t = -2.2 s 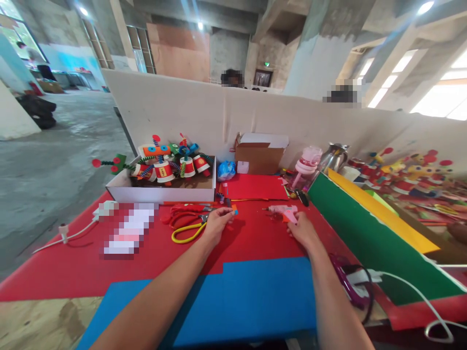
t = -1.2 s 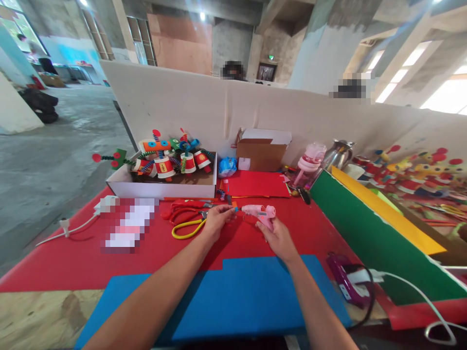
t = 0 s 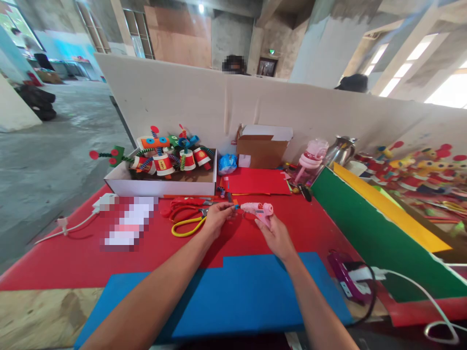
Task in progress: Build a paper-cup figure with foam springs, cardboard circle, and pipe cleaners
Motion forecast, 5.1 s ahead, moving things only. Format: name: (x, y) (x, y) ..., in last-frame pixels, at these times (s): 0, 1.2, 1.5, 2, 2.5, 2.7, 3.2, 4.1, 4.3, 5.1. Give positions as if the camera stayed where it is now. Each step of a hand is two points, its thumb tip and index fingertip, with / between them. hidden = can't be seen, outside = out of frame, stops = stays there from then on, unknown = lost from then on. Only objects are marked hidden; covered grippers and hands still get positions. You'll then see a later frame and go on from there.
pink hot glue gun: (260, 210) (261, 210) (267, 209) (285, 209) (289, 214) stops
right hand: (257, 219)/(256, 212) (258, 218)/(258, 211) (261, 216)/(260, 219) (283, 213)/(285, 222) (238, 205)/(238, 201) (238, 210)/(238, 204) (239, 210)/(241, 206) (239, 209)/(243, 211) stops

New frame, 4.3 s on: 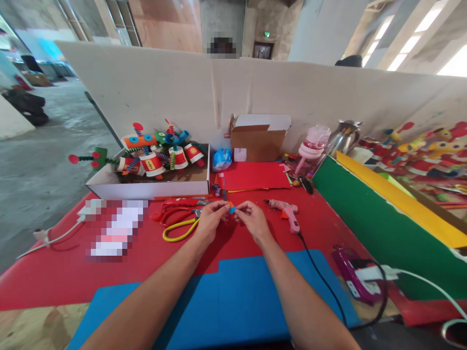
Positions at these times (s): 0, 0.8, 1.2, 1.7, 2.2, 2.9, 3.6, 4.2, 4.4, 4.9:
blue and orange foam spring: (232, 209) (234, 209) (236, 211) (237, 208) (236, 205) (235, 210) (232, 206) (238, 204) (238, 203) (244, 198)
scissors with yellow and red handles: (190, 221) (190, 221) (190, 221) (190, 221) (190, 221) (190, 221) (190, 221) (190, 221) (194, 217) (183, 235)
left hand: (233, 205)/(230, 205) (233, 209)/(236, 208) (233, 210)/(239, 211) (229, 214)/(240, 210) (235, 205)/(235, 205) (233, 211)/(233, 208) (236, 208)/(233, 209) (219, 206)/(223, 207) (186, 220)/(187, 221) (160, 252)/(174, 224)
right hand: (233, 209)/(238, 210) (234, 209)/(239, 211) (235, 210)/(239, 210) (238, 204)/(242, 208) (236, 205)/(239, 203) (234, 210)/(235, 208) (235, 208)/(236, 205) (238, 206)/(240, 203) (239, 204)/(242, 202) (246, 200)/(248, 198)

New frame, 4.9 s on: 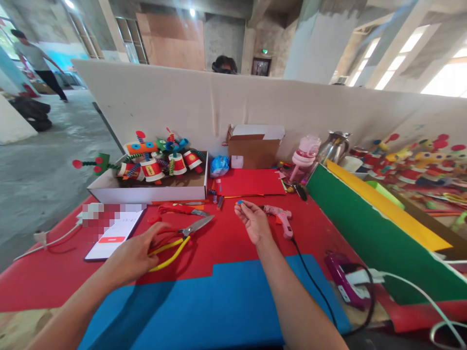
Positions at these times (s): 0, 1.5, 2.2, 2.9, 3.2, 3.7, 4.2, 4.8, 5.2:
scissors with yellow and red handles: (179, 237) (211, 225) (213, 227) (213, 226) (214, 227) (212, 228) (213, 228) (211, 227) (205, 224)
left hand: (156, 255)/(171, 227) (205, 232)/(210, 223) (208, 233)/(212, 224) (207, 233)/(212, 222) (209, 235)/(213, 227) (208, 236)/(213, 228) (208, 237)/(213, 228) (206, 237)/(211, 228) (199, 235)/(206, 221)

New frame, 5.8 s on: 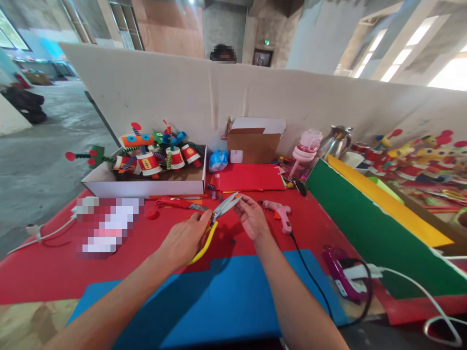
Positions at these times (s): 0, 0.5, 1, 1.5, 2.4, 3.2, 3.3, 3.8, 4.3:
blue and orange foam spring: (238, 197) (237, 199) (236, 198) (237, 198) (237, 199) (253, 194) (257, 192) (255, 193) (249, 194)
scissors with yellow and red handles: (212, 221) (210, 221) (210, 222) (210, 222) (188, 228) (164, 232) stops
left hand: (205, 229)/(210, 216) (206, 228)/(210, 218) (205, 229)/(210, 217) (205, 229)/(211, 217) (182, 232)/(191, 220) unknown
right hand: (238, 200)/(240, 196) (235, 201)/(237, 197) (234, 203)/(235, 198) (233, 203)/(235, 199) (235, 201)/(238, 194) (252, 193)/(255, 192) (255, 193)/(258, 191) (253, 194)/(257, 192) (247, 195)/(251, 193)

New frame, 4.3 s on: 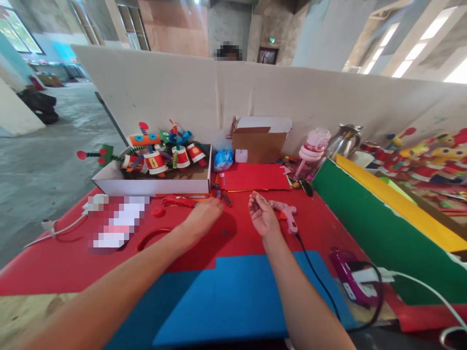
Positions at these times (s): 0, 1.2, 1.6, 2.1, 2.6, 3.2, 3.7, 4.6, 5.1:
blue and orange foam spring: (254, 194) (232, 205) (227, 204) (229, 206) (230, 203) (231, 210) (229, 206) stops
left hand: (217, 213)/(220, 216) (226, 210)/(229, 200) (229, 208)/(228, 206) (228, 210)/(228, 204) (223, 204)/(223, 199) (228, 212)/(231, 204) (230, 209)/(226, 205) (229, 207)/(225, 205) (225, 208)/(225, 203)
right hand: (252, 195)/(256, 193) (236, 204)/(234, 202) (230, 210)/(231, 205) (230, 211)/(232, 203) (235, 209)/(233, 200) (234, 205)/(233, 208) (230, 211)/(230, 204) (233, 205)/(234, 202) (236, 204)/(236, 202)

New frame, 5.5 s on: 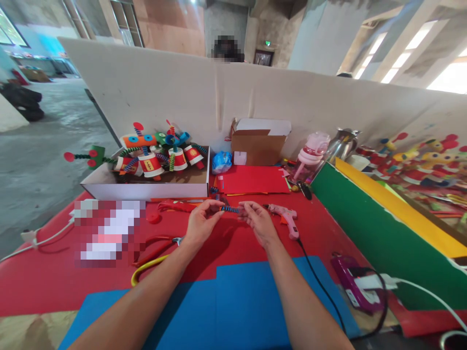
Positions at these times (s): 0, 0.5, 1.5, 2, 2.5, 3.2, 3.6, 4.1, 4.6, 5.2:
left hand: (223, 211)/(223, 206) (222, 220)/(233, 212) (226, 217)/(231, 208) (228, 218)/(232, 217) (228, 217)/(230, 213) (227, 216)/(230, 211) (227, 214)/(230, 210) (231, 214)/(228, 208) stops
right hand: (243, 204)/(240, 205) (225, 220)/(224, 210) (234, 212)/(234, 204) (230, 216)/(228, 205) (231, 214)/(227, 208) (230, 216)/(231, 207) (240, 205)/(231, 208) (231, 215)/(230, 209) (237, 207)/(230, 211) (230, 216)/(228, 210)

